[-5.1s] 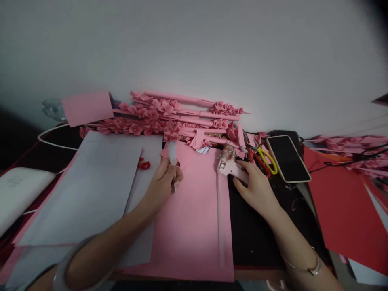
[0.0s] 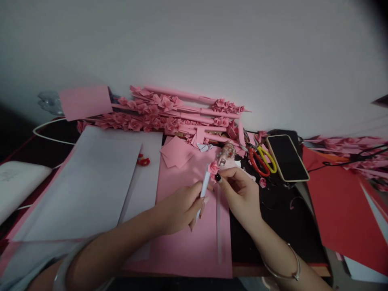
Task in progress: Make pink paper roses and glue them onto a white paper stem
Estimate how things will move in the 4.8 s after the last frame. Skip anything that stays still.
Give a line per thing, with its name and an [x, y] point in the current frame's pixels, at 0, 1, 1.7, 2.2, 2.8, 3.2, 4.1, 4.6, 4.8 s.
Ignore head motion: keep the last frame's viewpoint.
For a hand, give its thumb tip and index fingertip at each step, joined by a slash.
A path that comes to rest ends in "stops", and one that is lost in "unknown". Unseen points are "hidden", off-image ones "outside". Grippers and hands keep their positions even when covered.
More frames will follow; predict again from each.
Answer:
right hand: [219, 177]/[218, 179] [220, 176]/[220, 181] [221, 177]/[219, 181] [221, 181]/[218, 185] [219, 179]/[218, 182] [220, 181]/[217, 185] [219, 182]/[217, 186] [217, 185]/[216, 190] [216, 185]/[217, 193]

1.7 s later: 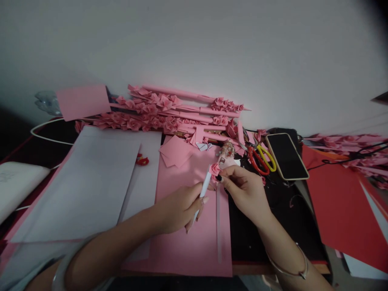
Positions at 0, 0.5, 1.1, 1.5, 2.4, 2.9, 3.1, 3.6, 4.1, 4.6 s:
white paper stem with pink roses: [206, 186] [204, 184] [204, 183] [205, 185] [204, 186] [204, 188] [204, 188] [204, 183] [200, 190] [192, 189]
small pink paper rose: [215, 179] [212, 182] [211, 176] [212, 178] [210, 177] [210, 179] [210, 180] [215, 176] [212, 182] [204, 182]
left hand: [205, 198]/[206, 205] [207, 196]/[210, 200] [208, 197]/[210, 201] [209, 198]/[208, 204] [211, 197]/[207, 200] [212, 201]/[211, 201] [211, 201]/[211, 202] [206, 185]/[201, 196] [202, 182]/[200, 197] [209, 187]/[198, 194]
right hand: [220, 176]/[219, 180] [220, 180]/[217, 184] [219, 178]/[217, 181] [220, 180]/[216, 184] [218, 180]/[216, 184] [216, 183]/[216, 189] [216, 184]/[217, 192] [233, 176]/[232, 180] [224, 173]/[225, 173] [216, 179]/[214, 179]

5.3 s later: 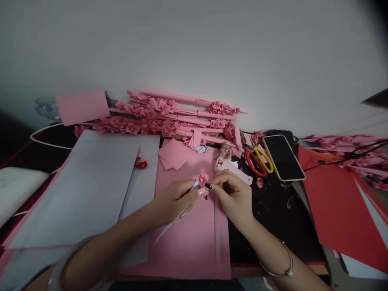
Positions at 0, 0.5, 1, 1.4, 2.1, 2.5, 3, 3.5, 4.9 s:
white paper stem with pink roses: [191, 192] [185, 182] [212, 175] [215, 171] [218, 168] stops
small pink paper rose: [203, 184] [194, 176] [223, 167] [228, 159] [231, 157] stops
left hand: [204, 191]/[198, 201] [198, 182]/[192, 189] [189, 168]/[195, 164] [187, 169]/[183, 184] [196, 175]/[183, 186] [197, 177]/[187, 182] [188, 163]/[197, 175] [198, 183]/[186, 184] [191, 168]/[196, 178]
right hand: [210, 182]/[211, 187] [219, 176]/[221, 189] [199, 196]/[200, 197] [208, 186]/[208, 191] [210, 183]/[212, 189] stops

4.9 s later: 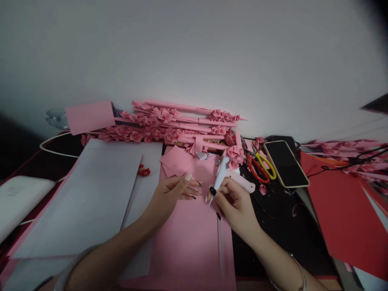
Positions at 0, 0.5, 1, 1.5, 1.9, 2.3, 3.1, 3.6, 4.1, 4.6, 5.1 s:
left hand: [193, 175]/[199, 186] [200, 191]/[194, 195] [202, 191]/[201, 190] [197, 181]/[202, 189] [200, 200]/[211, 179] [195, 205]/[212, 178] [196, 206]/[213, 185] [196, 201]/[211, 185] [197, 203]/[211, 185] [197, 204]/[212, 186] [196, 202]/[211, 183]
right hand: [213, 190]/[215, 195] [213, 190]/[215, 196] [214, 190]/[215, 196] [216, 189]/[216, 195] [213, 190]/[213, 195] [213, 192]/[214, 201] [213, 196]/[219, 204] [213, 194]/[216, 202] [209, 193]/[212, 204] [213, 194]/[216, 202] [211, 192]/[211, 203]

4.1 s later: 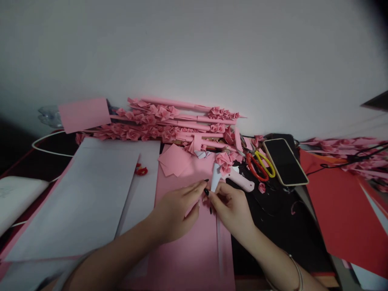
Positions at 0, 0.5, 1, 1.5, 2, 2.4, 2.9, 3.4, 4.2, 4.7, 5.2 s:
white paper stem with pink roses: [216, 177] [220, 178] [217, 178] [214, 181] [223, 177] [225, 178] [222, 178] [222, 177] [223, 175] [200, 183] [182, 169]
pink decorated hot glue gun: [230, 173] [230, 173] [230, 173] [230, 173] [230, 173] [230, 173] [230, 173] [230, 173] [230, 173] [230, 173] [226, 165]
left hand: [195, 202]/[209, 184] [196, 203]/[211, 185] [195, 201]/[210, 182] [197, 204]/[212, 187] [196, 196]/[209, 185] [198, 188]/[199, 193] [188, 180]/[181, 198] [195, 181]/[197, 187] [191, 179]/[181, 200] [199, 191]/[201, 188] [188, 173]/[187, 179]
right hand: [208, 192]/[211, 203] [211, 193]/[214, 201] [209, 191]/[210, 202] [210, 195]/[213, 205] [211, 191]/[212, 199] [211, 189]/[209, 194] [210, 191]/[208, 193] [208, 192]/[205, 190] [209, 190]/[206, 189] [200, 202]/[201, 193] [235, 175]/[233, 172]

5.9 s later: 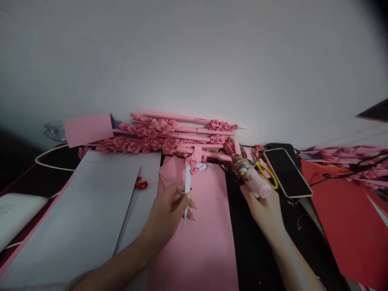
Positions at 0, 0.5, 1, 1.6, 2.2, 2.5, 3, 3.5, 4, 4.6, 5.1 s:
white paper stem with pink roses: [188, 184] [194, 191] stops
pink decorated hot glue gun: [251, 177] [228, 200] [228, 200] [229, 200] [229, 200] [231, 200] [230, 198] [230, 198] [228, 196] [229, 196] [230, 192]
left hand: [192, 195]/[189, 198] [195, 207]/[192, 210] stops
right hand: [242, 185]/[242, 177] [221, 207]/[227, 210] [220, 208]/[228, 212] [221, 208]/[226, 213] [222, 207]/[225, 212] [222, 206]/[224, 212] [223, 203]/[220, 208] [221, 204]/[218, 208] [219, 206]/[215, 202] [218, 206]/[213, 198] [219, 203]/[213, 194]

